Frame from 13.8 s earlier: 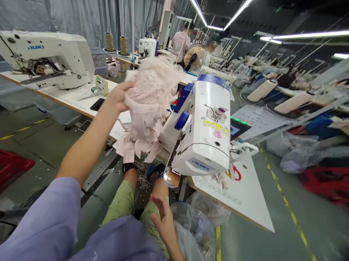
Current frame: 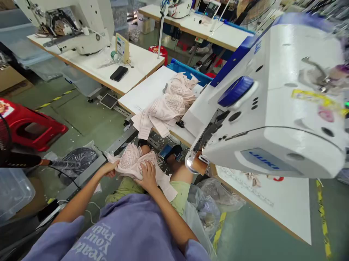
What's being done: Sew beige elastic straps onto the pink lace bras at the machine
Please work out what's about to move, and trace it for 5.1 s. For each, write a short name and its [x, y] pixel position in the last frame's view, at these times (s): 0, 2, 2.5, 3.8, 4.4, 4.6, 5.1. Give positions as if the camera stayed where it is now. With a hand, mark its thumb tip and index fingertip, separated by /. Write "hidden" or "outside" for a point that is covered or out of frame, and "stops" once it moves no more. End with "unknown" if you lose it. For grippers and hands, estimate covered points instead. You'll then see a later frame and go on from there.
stack of pink lace bras: [136, 164] [136, 164] [138, 164] [139, 153] stops
pink lace bra: hidden hidden hidden [198, 237] [189, 201] [191, 199] [204, 194]
beige elastic strap: hidden hidden hidden hidden [227, 161] [224, 183] [229, 180]
right hand: [136, 179]/[141, 163] [151, 165]/[156, 154] [137, 170]/[143, 162] outside [237, 153]/[231, 155] [229, 178]/[226, 168] [225, 179]/[218, 178]

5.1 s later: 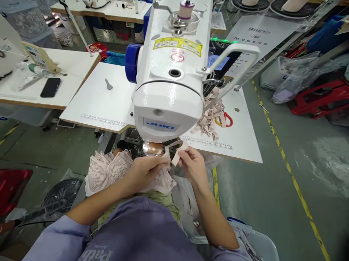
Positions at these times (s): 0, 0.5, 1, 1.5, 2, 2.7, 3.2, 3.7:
pink lace bra: [158, 179] [149, 164] [148, 165] [149, 163] [151, 162] [150, 162] [149, 161] [151, 160]
left hand: [163, 167]/[167, 168] [148, 156]/[153, 147] [149, 157]/[155, 153] [150, 149]/[155, 148] [150, 150]/[154, 150] [148, 150]/[153, 149] [142, 149]/[147, 148] [146, 150]/[151, 148]
right hand: [174, 155]/[172, 155] [163, 136]/[165, 138] [161, 136]/[166, 140] [162, 136]/[166, 139] [161, 134]/[171, 137] [161, 133]/[167, 136] unknown

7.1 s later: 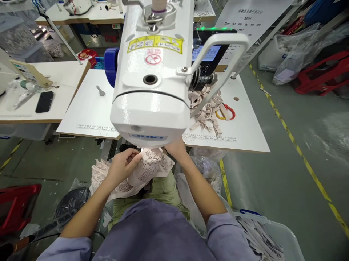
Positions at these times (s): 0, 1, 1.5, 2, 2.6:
pink lace bra: [149, 167] hidden hidden [177, 221] [143, 213]
beige elastic strap: hidden hidden hidden [196, 200] [160, 184]

